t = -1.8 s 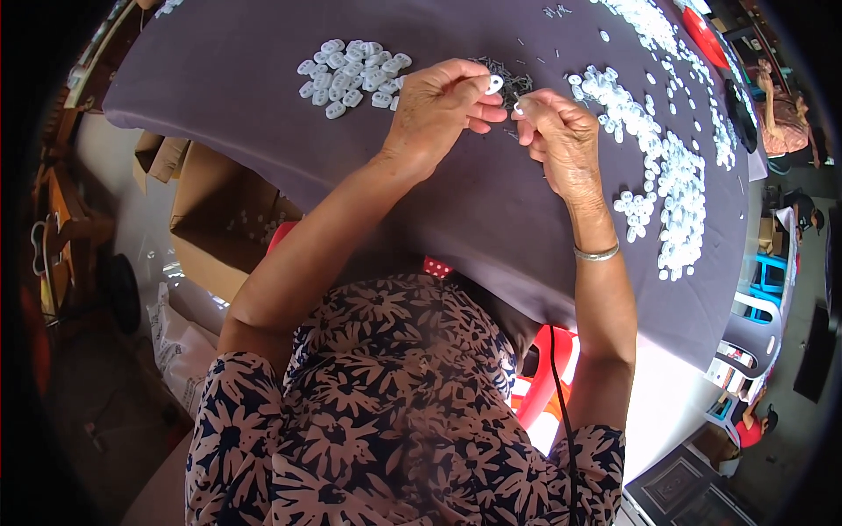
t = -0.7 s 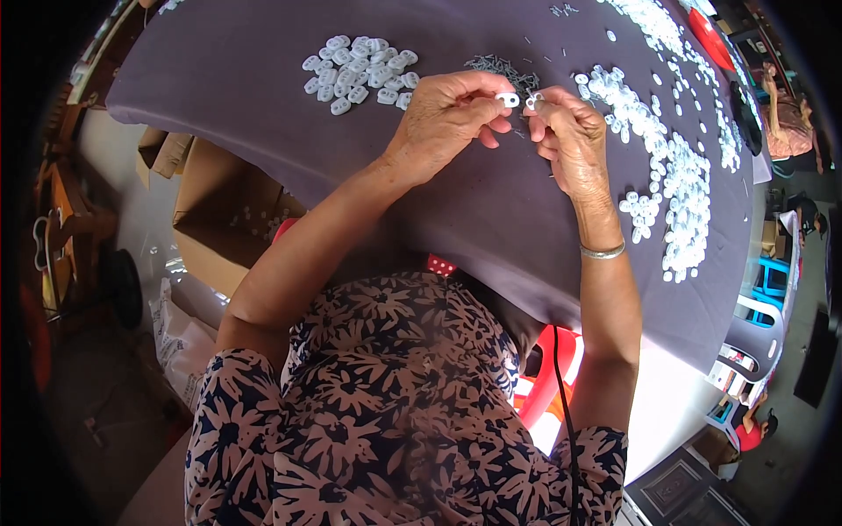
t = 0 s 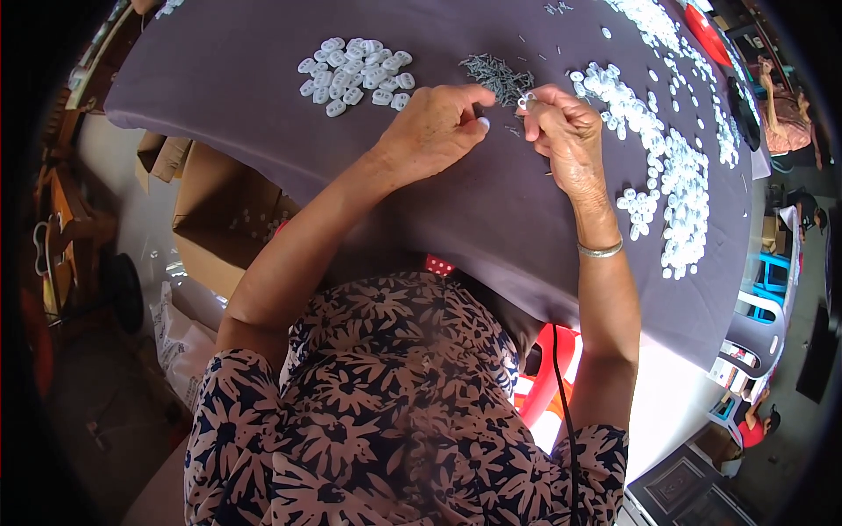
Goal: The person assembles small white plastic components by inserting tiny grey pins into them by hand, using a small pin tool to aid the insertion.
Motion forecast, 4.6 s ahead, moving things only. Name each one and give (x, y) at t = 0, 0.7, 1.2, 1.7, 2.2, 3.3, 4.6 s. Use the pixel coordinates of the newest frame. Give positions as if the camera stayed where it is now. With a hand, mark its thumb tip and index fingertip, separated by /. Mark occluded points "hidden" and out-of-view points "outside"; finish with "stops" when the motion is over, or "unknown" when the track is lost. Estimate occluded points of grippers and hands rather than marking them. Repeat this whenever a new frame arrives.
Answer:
white oval plastic housing: (483, 124) hidden hidden hidden hidden (466, 132) (526, 101)
small white plastic insert: (525, 101) (513, 105) (504, 109) (505, 115) (497, 115) (453, 80) (466, 96)
left hand: (483, 124)/(490, 111) (502, 104)/(510, 98) (499, 99)/(510, 102) (499, 105)/(509, 110) (492, 105)/(497, 106) (446, 79)/(453, 75) (457, 92)/(466, 89)
right hand: (532, 104)/(521, 108) (513, 114)/(513, 106) (529, 94)/(515, 91) (514, 102)/(512, 105) (506, 100)/(504, 104) (496, 120)/(489, 104) (534, 87)/(514, 89)

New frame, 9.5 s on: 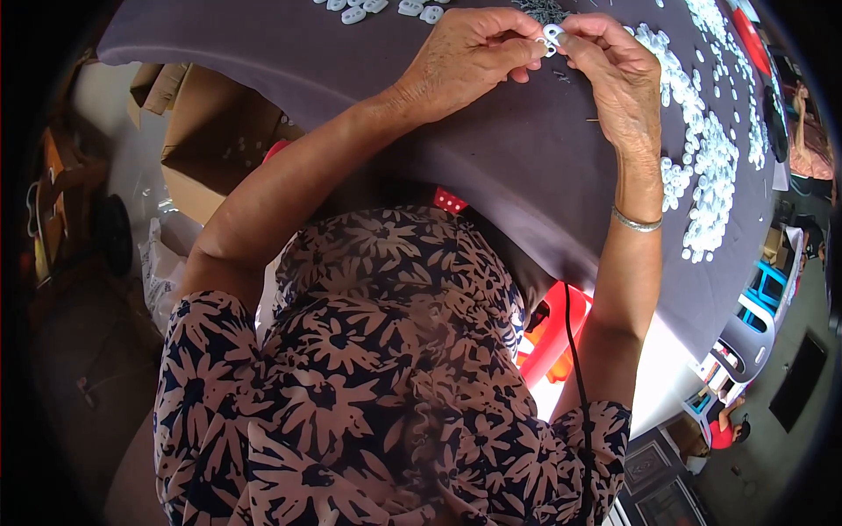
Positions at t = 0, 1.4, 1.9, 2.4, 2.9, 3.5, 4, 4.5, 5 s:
white oval plastic housing: (554, 34) (545, 38) (546, 45) (542, 47) (536, 55) (530, 62) (526, 60) (533, 66) (525, 64)
left hand: (539, 52)/(545, 51) (533, 46)/(548, 26) (528, 39)/(548, 23) (530, 32)/(544, 22) (530, 41)/(540, 24) (527, 53)/(547, 29) (525, 49)/(537, 21) (526, 50)/(547, 29) (522, 49)/(552, 31)
right hand: (571, 40)/(563, 28) (540, 53)/(548, 35) (528, 58)/(550, 33) (536, 55)/(551, 33) (529, 64)/(541, 35) (519, 74)/(531, 54) (512, 72)/(535, 49) (513, 74)/(541, 60) (505, 76)/(540, 70)

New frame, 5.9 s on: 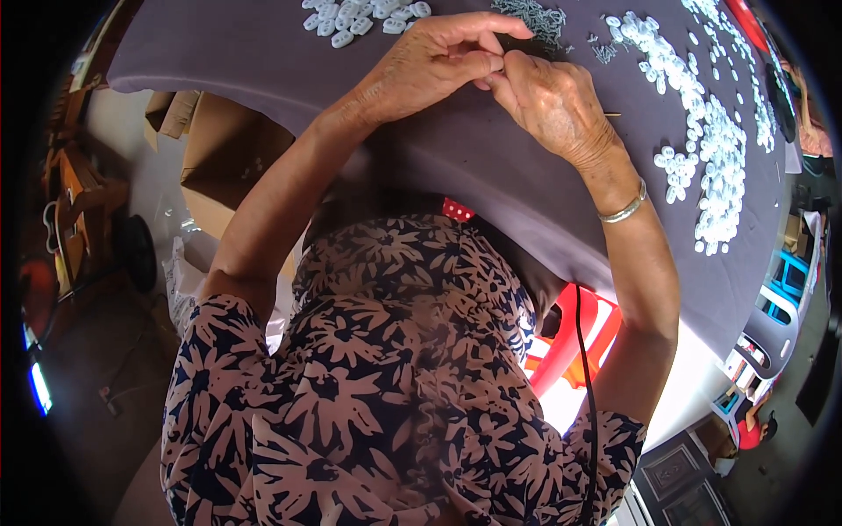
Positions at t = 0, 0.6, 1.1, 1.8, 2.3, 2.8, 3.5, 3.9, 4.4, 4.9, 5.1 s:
pile of assembled white plastic components: (360, 13) (360, 13) (360, 13) (305, 0) (210, 64) hidden hidden hidden hidden hidden hidden
left hand: (497, 61)/(523, 42) (487, 44)/(499, 10) outside outside (287, 10)/(283, 5) (196, 87)/(196, 89) outside (441, 0)/outside (453, 29)/(449, 24) (464, 33)/(462, 26) (500, 56)/(504, 43)
right hand: (488, 81)/(521, 81) (513, 70)/(551, 72) (536, 54)/(570, 70) (531, 58)/(561, 72) (524, 59)/(557, 72) (518, 58)/(551, 71) (652, 48)/(660, 45) (648, 85)/(654, 78) (662, 90)/(663, 82) (648, 87)/(654, 83) (644, 84)/(648, 82)

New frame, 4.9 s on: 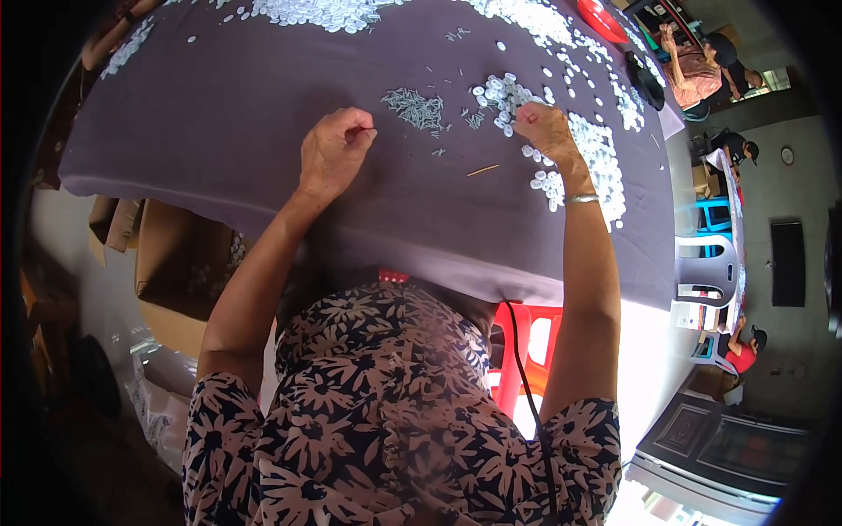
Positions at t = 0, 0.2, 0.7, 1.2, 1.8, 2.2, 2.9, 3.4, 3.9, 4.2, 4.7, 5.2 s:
small white plastic insert: hidden hidden (433, 165) (424, 163) (428, 164) (425, 168) (426, 176) (420, 174) (422, 165) (425, 152) stops
left hand: (370, 129)/(368, 124) (400, 143)/(401, 133) (426, 166)/(438, 150) (419, 161)/(421, 158) (421, 162)/(426, 158) (422, 167)/(424, 147) (425, 176)/(431, 156) (420, 171)/(426, 145) (421, 165)/(423, 133) (422, 154)/(421, 124) stops
right hand: (518, 126)/(522, 122) (511, 127)/(514, 124) (439, 156)/(437, 153) (435, 164)/(429, 166) (433, 168)/(427, 167) (435, 167)/(432, 165) (428, 176)/(435, 180) (490, 148)/(489, 150) (529, 139)/(535, 139) (502, 130)/(504, 131) (430, 134)/(426, 134) (425, 139)/(423, 140)

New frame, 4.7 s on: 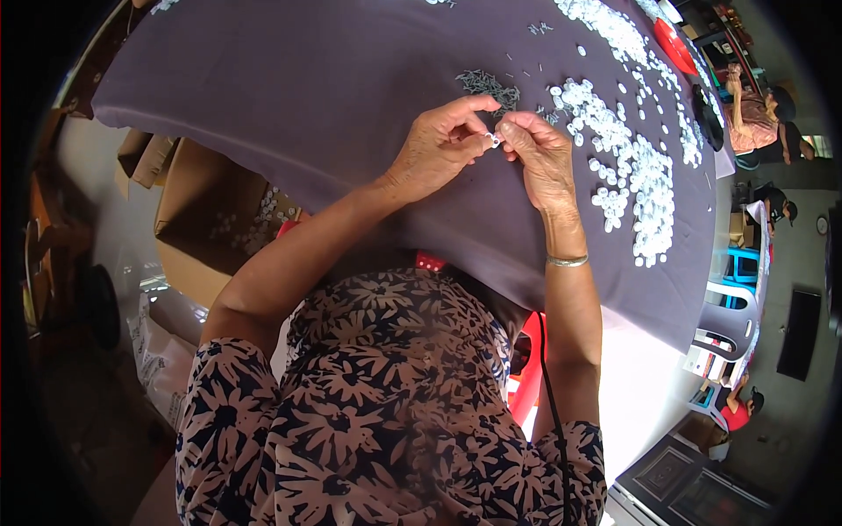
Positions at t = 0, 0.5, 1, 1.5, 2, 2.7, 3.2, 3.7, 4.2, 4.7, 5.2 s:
small white plastic insert: (493, 139) (492, 142) (486, 144) (486, 142) (487, 140) (490, 142) (490, 141) (488, 140) (473, 139) (471, 138) (466, 138)
white oval plastic housing: hidden hidden hidden hidden (591, 163) (582, 161) (570, 159) (571, 165) (556, 151) (537, 134) (515, 115)
left hand: (489, 140)/(498, 107) (489, 143)/(496, 106) (484, 140)/(482, 117) (483, 140)/(481, 111) (483, 140)/(482, 107) (486, 141)/(488, 111) (487, 141)/(489, 111) (487, 142)/(488, 111) (473, 141)/(475, 111) (467, 137)/(472, 106) (461, 139)/(465, 108)
right hand: (504, 125)/(499, 124) (497, 129)/(493, 130) (488, 130)/(492, 135) (534, 130)/(533, 131) (601, 173)/(604, 163) (579, 163)/(579, 155) (575, 158)/(577, 155) (591, 160)/(591, 161) (553, 160)/(565, 162) (552, 156)/(562, 154) (510, 118)/(513, 110)

